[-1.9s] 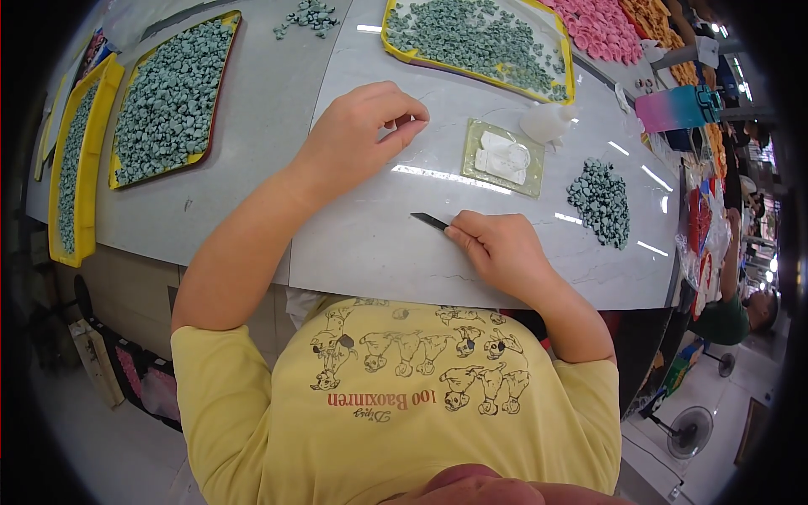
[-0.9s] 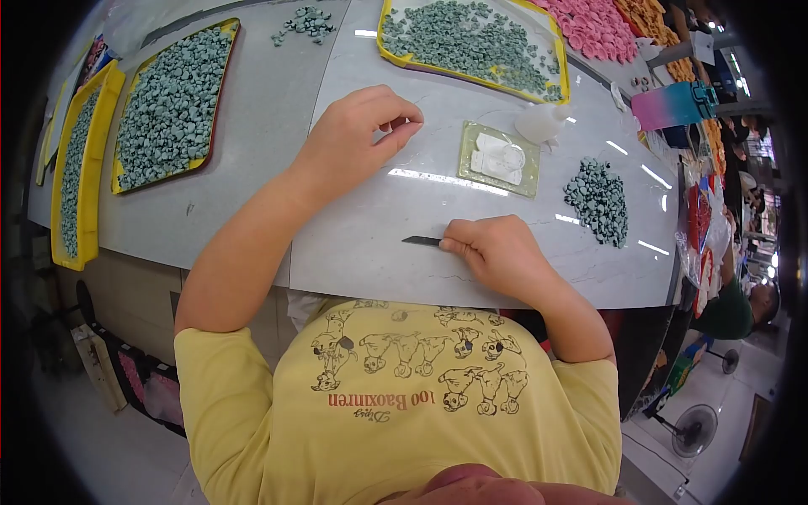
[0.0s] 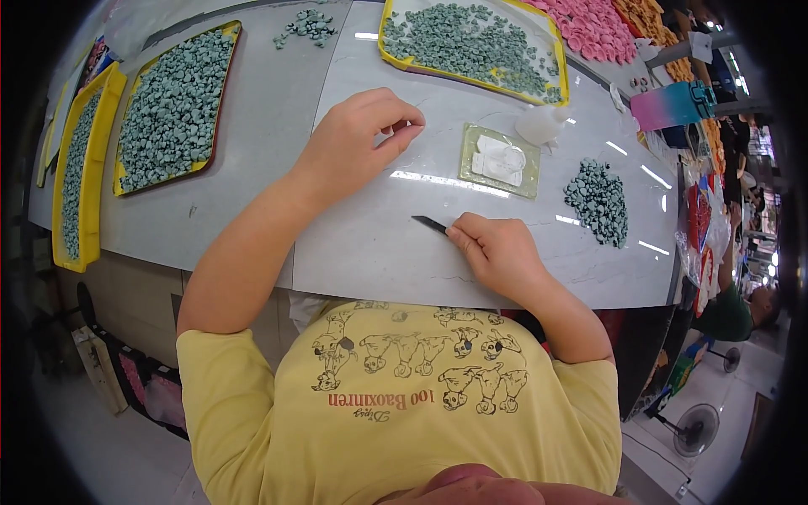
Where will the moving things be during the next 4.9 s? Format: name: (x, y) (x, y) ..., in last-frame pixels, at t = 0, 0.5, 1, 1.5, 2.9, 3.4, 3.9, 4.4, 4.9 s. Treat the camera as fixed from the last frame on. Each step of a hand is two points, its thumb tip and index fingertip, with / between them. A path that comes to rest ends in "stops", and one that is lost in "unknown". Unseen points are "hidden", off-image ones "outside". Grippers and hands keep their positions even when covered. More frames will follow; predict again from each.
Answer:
craft knife with black blade and yellow handle: (437, 226) (432, 241) (492, 215) (525, 217) (568, 176) (617, 187) (578, 141) stops
yellowish plastic-wrapped pad with white centre: (499, 160) (499, 160) (499, 160) (499, 160) (499, 160) (508, 175) (497, 188) stops
left hand: (413, 133)/(415, 126) (416, 134)/(418, 128) (449, 219)/(471, 206) (425, 295)/(455, 279) (579, 154)/(565, 122) (601, 249)/(643, 178) (636, 176)/(627, 191) (584, 119)/(609, 151) (574, 119)/(574, 159)
right hand: (452, 232)/(462, 237) (455, 242)/(464, 244) (525, 237)/(528, 247) (599, 253)/(589, 265) (666, 221)/(664, 215) (703, 250)/(699, 248) (670, 180)/(664, 176) (657, 227)/(656, 208) (659, 210)/(658, 192)

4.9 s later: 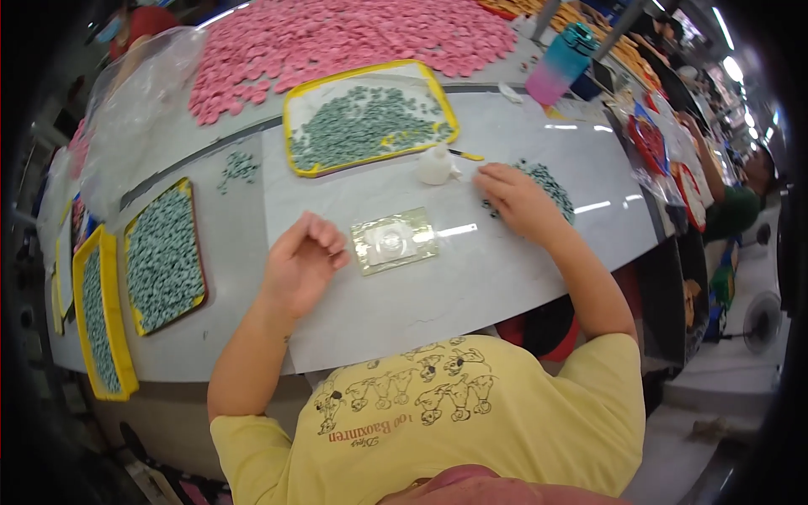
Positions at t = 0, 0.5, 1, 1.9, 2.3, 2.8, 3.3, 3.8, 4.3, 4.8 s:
handful of small green pieces: hidden hidden hidden hidden hidden hidden hidden hidden (398, 69) (369, 31)
left hand: (307, 214)/(313, 235) (333, 208)/(335, 234) (346, 204)/(348, 226) (437, 265)/(425, 207) (430, 124)/(390, 83) (451, 102)/(435, 78) (437, 82)/(422, 86) (405, 35)/(411, 53) (396, 32)/(401, 39) (369, 8)/(374, 15)
right hand: (494, 189)/(484, 175) (557, 168)/(550, 150) (598, 189)/(581, 172) (545, 192)/(539, 187) (572, 183)/(567, 178) (559, 172)/(553, 169) (561, 183)/(555, 180) (574, 189)/(568, 187) (572, 191)/(567, 189) (563, 192)/(559, 191)

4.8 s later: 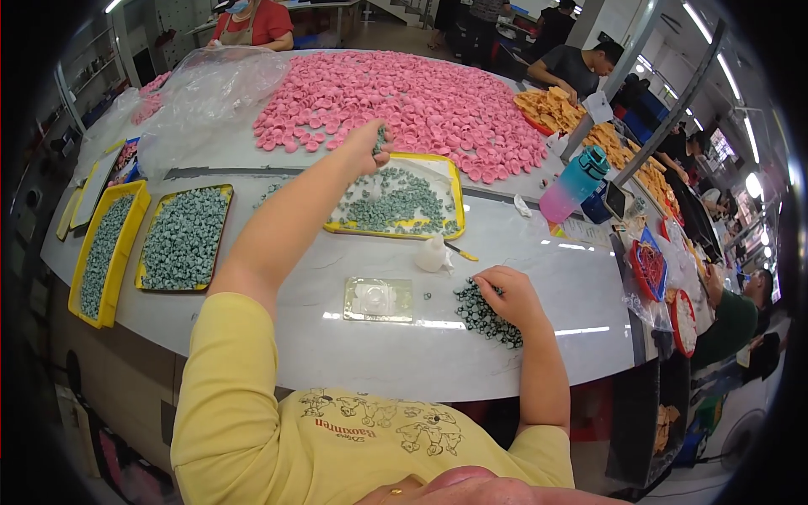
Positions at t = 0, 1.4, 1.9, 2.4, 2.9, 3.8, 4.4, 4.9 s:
handful of small green pieces: hidden hidden hidden hidden (418, 170) (283, 260) hidden hidden
left hand: (384, 121)/(385, 128) (343, 237)/(356, 212) (422, 212)/(433, 193) (427, 213)/(423, 204) (426, 174)/(416, 177) (284, 254)/(279, 252) (312, 213)/(311, 207) (396, 212)/(378, 196)
right hand: (481, 282)/(480, 281) (455, 269)/(454, 268) (474, 265)/(473, 263) (475, 268)/(474, 266) (483, 275)/(482, 273) (433, 270)/(431, 269) (438, 268)/(438, 268) (458, 265)/(455, 264)

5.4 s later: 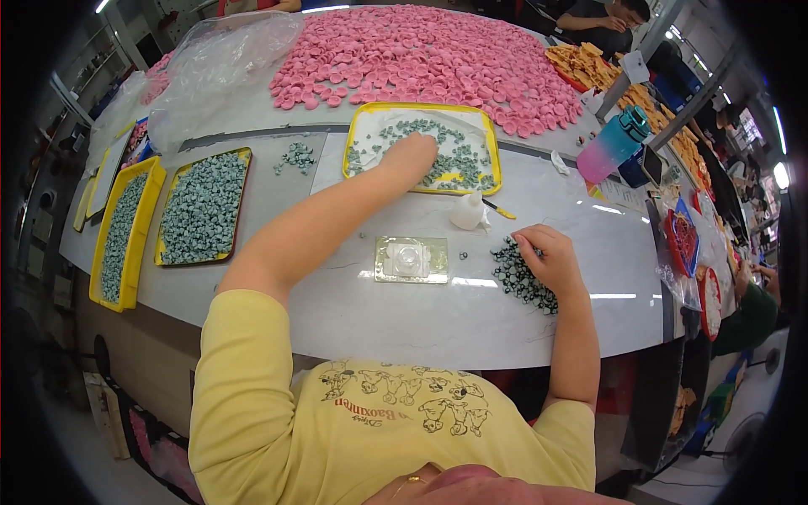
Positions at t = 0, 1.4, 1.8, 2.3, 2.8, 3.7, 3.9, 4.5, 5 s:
handful of small green pieces: hidden (255, 213) (229, 233) (257, 218) (334, 229) (347, 225) (342, 221) (331, 219) (330, 222)
left hand: (434, 153)/(425, 149) (257, 190)/(261, 194) (228, 215)/(228, 212) (262, 195)/(266, 194) (344, 205)/(354, 207) (351, 208)/(356, 212) (347, 205)/(351, 208) (336, 203)/(338, 208) (335, 205)/(339, 210)
right hand: (522, 240)/(519, 237) (456, 261)/(437, 247) (427, 272)/(415, 258) (420, 271)/(420, 263) (431, 236)/(434, 231) (428, 234)/(426, 227) (432, 237)/(425, 228) (423, 203)/(437, 189) (412, 213)/(422, 198)

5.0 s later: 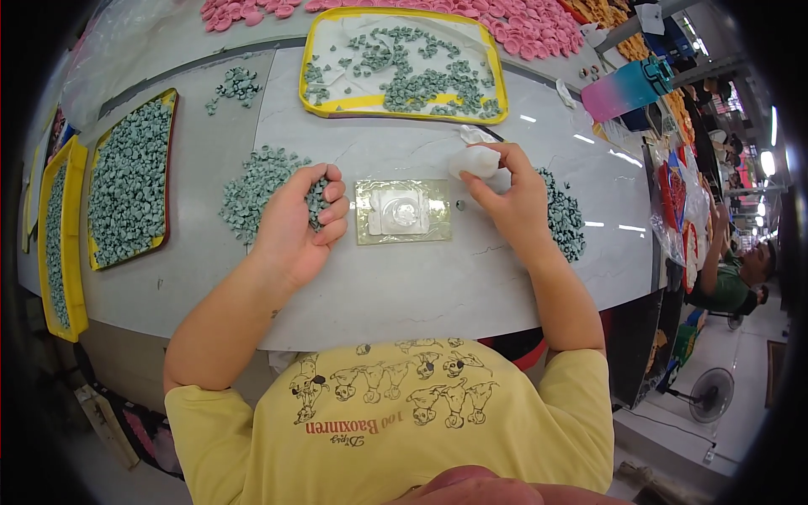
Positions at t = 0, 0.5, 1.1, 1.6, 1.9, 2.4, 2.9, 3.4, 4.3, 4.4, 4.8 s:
small clear plastic cup: hidden hidden hidden hidden hidden (649, 187) (422, 332) (427, 322) (428, 320) (429, 320) (423, 331)
handful of small green pieces: (317, 202) (338, 203) (371, 212) hidden hidden hidden hidden hidden hidden hidden hidden
left hand: (323, 168)/(331, 175) (345, 163)/(354, 177) (383, 168)/(395, 164) (231, 178)/(225, 180) (270, 207)/(260, 198) (276, 269)/(289, 212) (418, 350)/(422, 315) (418, 332)/(431, 302) (419, 335)/(433, 307) (419, 336)/(433, 307) (420, 336)/(428, 320)
right hand: (464, 177)/(481, 152) (471, 176)/(492, 157) (531, 195)/(556, 144) (631, 139)/(634, 129) (620, 145)/(634, 127) (627, 197)/(644, 176) (434, 347)/(436, 317) (444, 332)/(440, 322) (444, 326)/(442, 325) (447, 328)/(445, 326) (446, 336)/(442, 329)

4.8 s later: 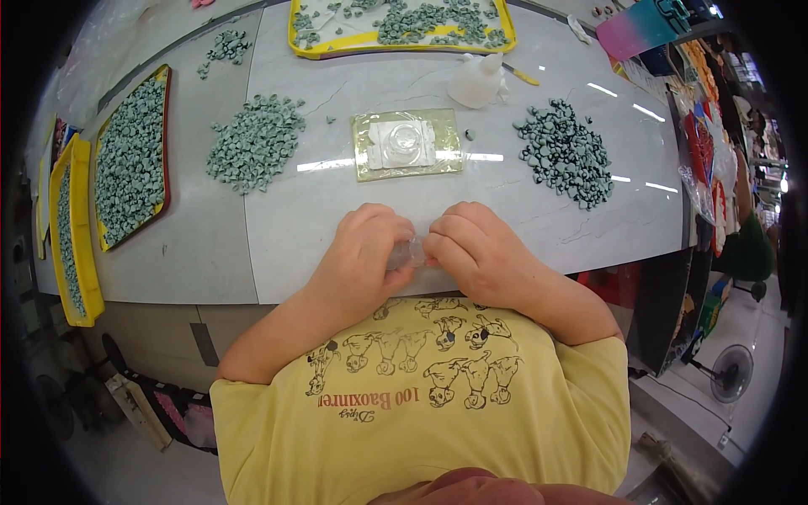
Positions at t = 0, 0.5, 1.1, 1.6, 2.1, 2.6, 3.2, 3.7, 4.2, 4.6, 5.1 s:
small clear plastic cup: (408, 252) (409, 251) (368, 245) (365, 264) (357, 275) (365, 286) (360, 286) (381, 294) (387, 288) (393, 287) (403, 299)
left hand: (408, 262)/(410, 235) (398, 257)/(404, 229) (369, 256)/(364, 218) (365, 277)/(363, 238) (365, 292)/(366, 252) (368, 310)/(375, 261) (374, 306)/(364, 264) (378, 303)/(373, 280) (380, 300)/(382, 274) (388, 302)/(388, 271) (398, 311)/(403, 281)
right hand: (439, 260)/(430, 247) (432, 260)/(425, 248) (422, 260)/(417, 253) (399, 275)/(384, 268) (389, 280)/(374, 280) (395, 289)/(392, 287) (411, 278)/(412, 267) (405, 290)/(395, 279) (408, 281)/(402, 268) (419, 284)/(413, 270) (434, 299)/(429, 287)

